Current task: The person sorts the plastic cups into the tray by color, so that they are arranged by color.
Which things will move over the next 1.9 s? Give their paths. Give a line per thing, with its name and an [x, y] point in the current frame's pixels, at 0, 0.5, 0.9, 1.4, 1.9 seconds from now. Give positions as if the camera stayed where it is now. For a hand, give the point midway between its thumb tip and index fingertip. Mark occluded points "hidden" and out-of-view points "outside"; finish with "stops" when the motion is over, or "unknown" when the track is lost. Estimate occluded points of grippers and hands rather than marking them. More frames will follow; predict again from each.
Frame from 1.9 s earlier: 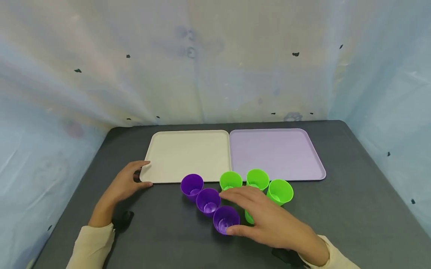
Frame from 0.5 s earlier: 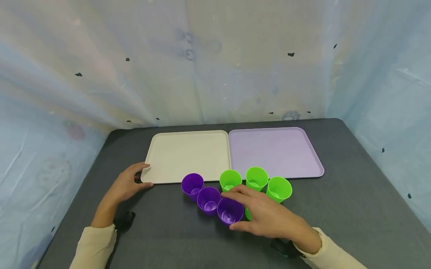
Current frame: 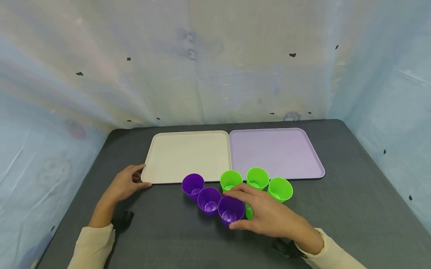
purple plastic cup: [231, 211] [232, 205] [234, 193] [232, 182] [229, 174]
right hand: [223, 212] [223, 208] [225, 195] [224, 185] [221, 175]

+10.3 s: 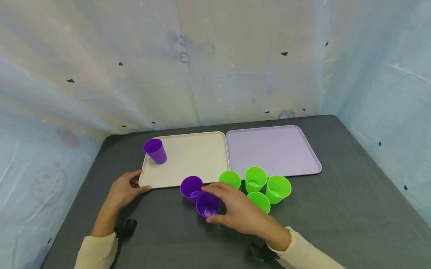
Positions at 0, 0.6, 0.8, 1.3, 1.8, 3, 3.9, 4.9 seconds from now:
purple plastic cup: [208, 205] [208, 208] [208, 209] [208, 211] [208, 210] [207, 208] [208, 204] [208, 186]
right hand: [201, 206] [202, 210] [202, 210] [203, 213] [201, 215] [200, 211] [201, 206] [200, 189]

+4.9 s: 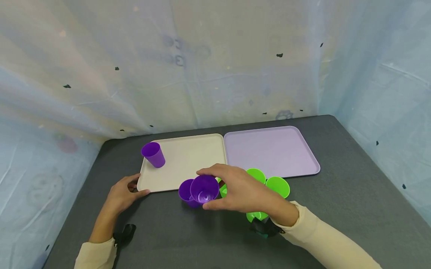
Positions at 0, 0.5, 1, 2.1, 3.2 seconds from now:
purple plastic cup: [205, 189] [205, 184] [203, 177] [197, 155] [191, 155]
right hand: [197, 191] [197, 187] [194, 178] [190, 154] [183, 154]

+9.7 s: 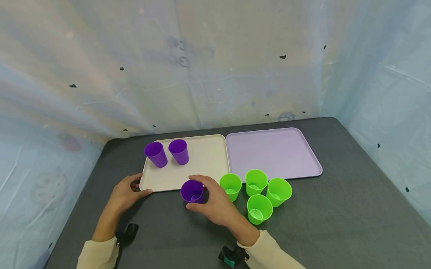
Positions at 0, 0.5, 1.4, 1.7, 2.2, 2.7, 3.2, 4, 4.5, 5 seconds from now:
purple plastic cup: [193, 193] [190, 195] [191, 197] [191, 197] [190, 197] [189, 198] [187, 197] [187, 191] [188, 187] [189, 182]
right hand: [185, 193] [185, 195] [184, 198] [185, 199] [183, 198] [181, 198] [179, 198] [180, 193] [180, 190] [181, 184]

